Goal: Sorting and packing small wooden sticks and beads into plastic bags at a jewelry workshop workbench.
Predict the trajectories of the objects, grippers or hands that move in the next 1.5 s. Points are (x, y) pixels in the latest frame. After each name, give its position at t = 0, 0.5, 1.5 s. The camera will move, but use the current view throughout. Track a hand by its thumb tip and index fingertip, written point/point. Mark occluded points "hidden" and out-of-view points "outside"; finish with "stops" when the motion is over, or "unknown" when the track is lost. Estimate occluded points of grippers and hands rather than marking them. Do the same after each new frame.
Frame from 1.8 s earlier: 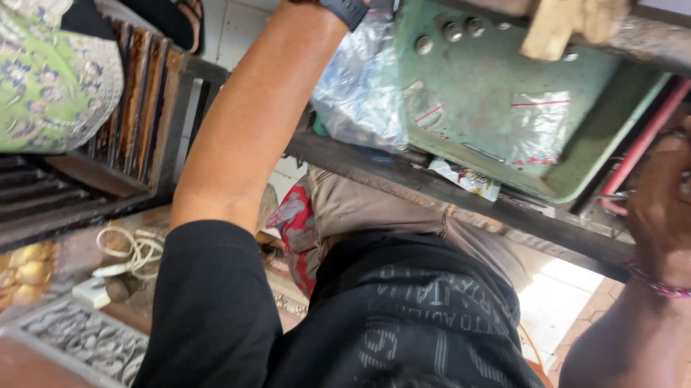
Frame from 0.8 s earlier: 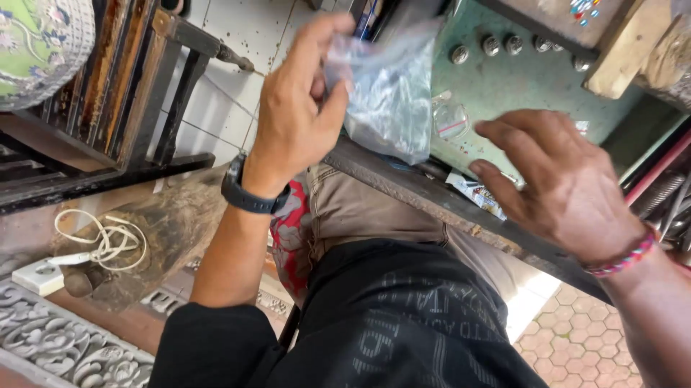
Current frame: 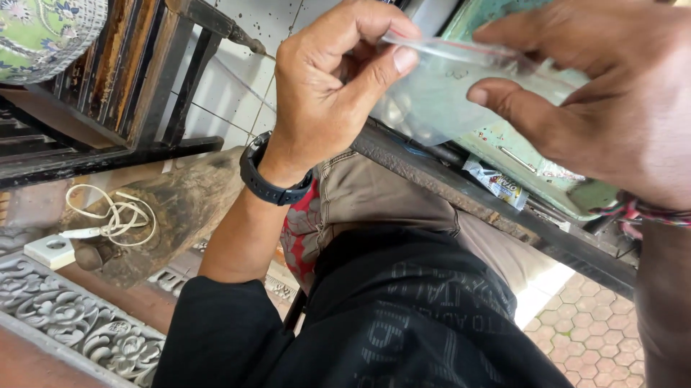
large clear zip bag of silver pieces: (453, 92) (448, 107) (487, 149)
left hand: (411, 50)/(410, 42) (378, 62)/(345, 27) (497, 126)/(492, 139)
right hand: (475, 78)/(486, 39) (474, 104)/(483, 119) (519, 143)/(511, 149)

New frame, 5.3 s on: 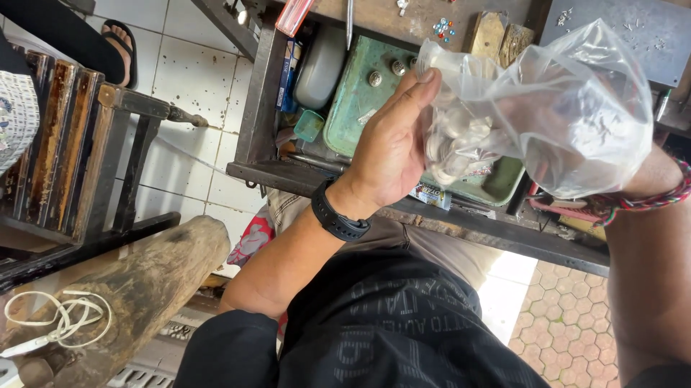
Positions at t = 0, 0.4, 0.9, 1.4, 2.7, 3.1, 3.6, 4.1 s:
large clear zip bag of silver pieces: (524, 116) (528, 107) (571, 71) (566, 68) (600, 71) (574, 114) (559, 91) (563, 87)
left hand: (430, 78)/(454, 59) (438, 74)/(453, 82) (486, 168)/(479, 48) (473, 146)/(461, 33) (446, 139)/(441, 9) (451, 152)/(452, 21) (456, 148)/(444, 23) (442, 139)/(434, 21)
right hand: (654, 143)/(627, 101) (501, 124)/(475, 109) (506, 57)/(550, 72) (539, 99)/(532, 85) (664, 92)/(641, 95) (535, 114)/(491, 87) (543, 62)/(493, 124) (517, 58)/(486, 117)

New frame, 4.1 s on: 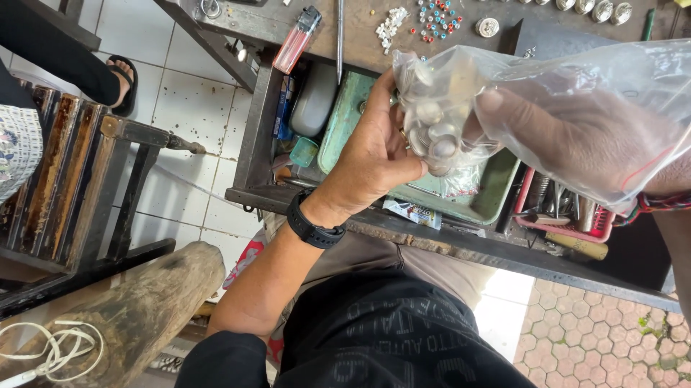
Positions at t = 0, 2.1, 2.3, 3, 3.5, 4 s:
large clear zip bag of silver pieces: (529, 116) (525, 150) (522, 148) (521, 158) (517, 151) (514, 158)
left hand: (425, 164)/(413, 61) (442, 167)/(400, 78) (433, 170)/(399, 77) (443, 167)/(403, 77) (432, 165)/(398, 74) (432, 170)/(400, 86)
right hand: (485, 93)/(464, 143) (469, 165)/(453, 144) (469, 160)/(452, 121) (455, 169)/(447, 147) (460, 147)/(457, 143) (454, 162)/(432, 152)

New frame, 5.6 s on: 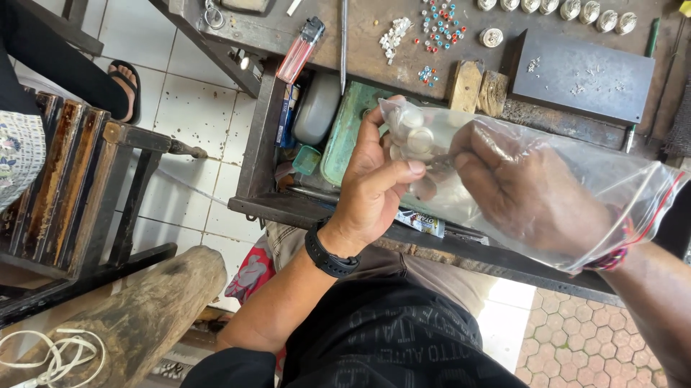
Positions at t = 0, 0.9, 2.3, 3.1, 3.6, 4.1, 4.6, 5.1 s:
large clear zip bag of silver pieces: (518, 178) (408, 161) (346, 178) (352, 187) (355, 185) (365, 198) (507, 241) (529, 211)
ornate silver dome with blue stone: hidden hidden (473, 153) (602, 67) (561, 49) stops
left hand: (417, 167)/(402, 104) (333, 144)/(321, 109) (283, 149)/(282, 128) (289, 150)/(289, 114) (294, 152)/(297, 117) (309, 167)/(312, 128) (420, 198)/(418, 156) (446, 242)/(437, 153)
right hand: (462, 161)/(455, 168) outside/(659, 108) (489, 145)/(482, 154) (627, 81)/(606, 87) unknown

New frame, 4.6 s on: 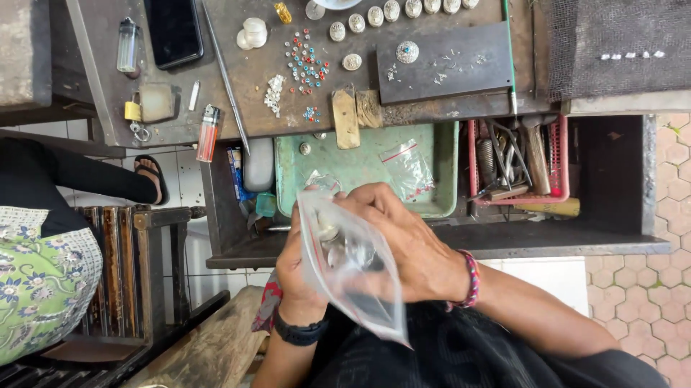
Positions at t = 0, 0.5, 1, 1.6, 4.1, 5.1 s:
large clear zip bag of silver pieces: (348, 259) (360, 225) (293, 231) (233, 207) (233, 224) (233, 224)
tapered steel rod: (226, 75) (226, 75) (226, 75) (226, 75) (226, 75) (279, 160)
left hand: (311, 230)/(309, 191) (336, 261)/(305, 192) (275, 236)/(238, 210) (233, 208)/(169, 211) (234, 125)/(207, 127) (258, 196)/(267, 166)
right hand: (343, 291)/(334, 209) (338, 247)/(341, 232) (306, 266)/(293, 221) (419, 199)/(425, 180) (571, 164)/(578, 181) (460, 141)/(480, 129)

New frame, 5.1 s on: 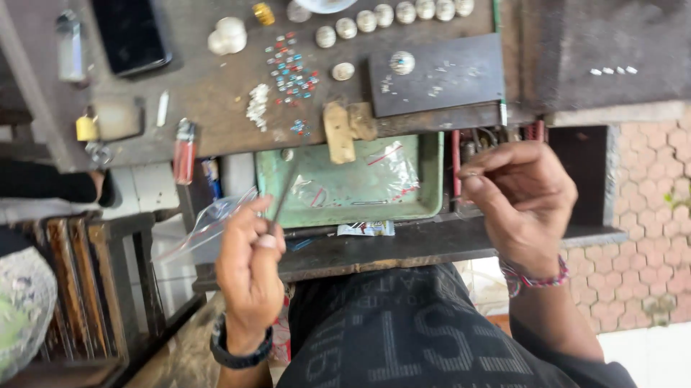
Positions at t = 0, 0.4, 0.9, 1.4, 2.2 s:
tapered steel rod: (283, 199) (407, 218) (414, 223) (415, 222) (430, 222)
left hand: (261, 237)/(267, 203) (354, 256)/(358, 230) (359, 261)/(365, 233) (362, 257)/(368, 230) (379, 260)/(387, 259)
right hand: (468, 176)/(488, 165) (489, 184)/(494, 183) (496, 185)/(515, 171) (491, 183)/(512, 166) (458, 207)/(445, 206)

